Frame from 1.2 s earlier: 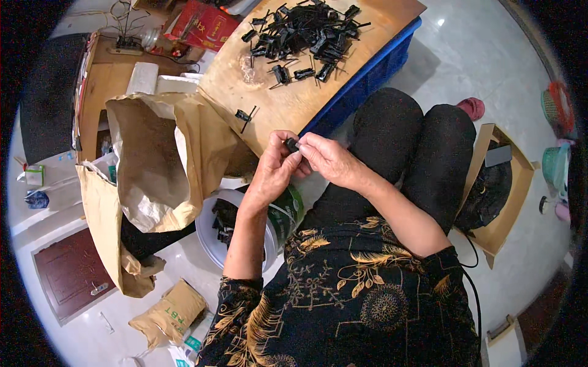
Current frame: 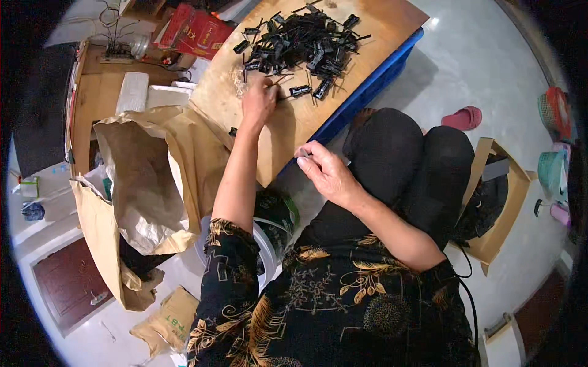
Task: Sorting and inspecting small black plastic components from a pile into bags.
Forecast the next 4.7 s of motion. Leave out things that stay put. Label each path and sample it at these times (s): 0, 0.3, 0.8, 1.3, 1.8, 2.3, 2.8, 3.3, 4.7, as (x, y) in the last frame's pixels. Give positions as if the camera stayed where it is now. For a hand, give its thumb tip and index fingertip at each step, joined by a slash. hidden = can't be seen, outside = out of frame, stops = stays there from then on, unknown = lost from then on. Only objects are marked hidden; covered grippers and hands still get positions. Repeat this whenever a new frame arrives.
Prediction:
small black plastic component: hidden hidden hidden (279, 167) (283, 181) (281, 185) (281, 183) hidden (286, 216)
small black plastic component: (275, 91) (278, 92) (264, 90) (299, 153) (307, 165) (314, 159) (299, 167) (291, 161) (306, 197)
left hand: (276, 87)/(270, 82) (272, 90)/(263, 85) (265, 100)/(255, 87) (291, 156)/(282, 142) (300, 170)/(289, 160) (294, 170)/(288, 165) (306, 181)/(289, 144) (299, 170)/(291, 149) (297, 192)/(299, 157)
right hand: (301, 159)/(300, 155) (302, 159)/(301, 154) (303, 159)/(302, 154) (317, 152)/(310, 145) (318, 151)/(313, 151) (320, 148)/(319, 150) (299, 166)/(307, 168) (301, 157)/(301, 169) (308, 182)/(299, 179)

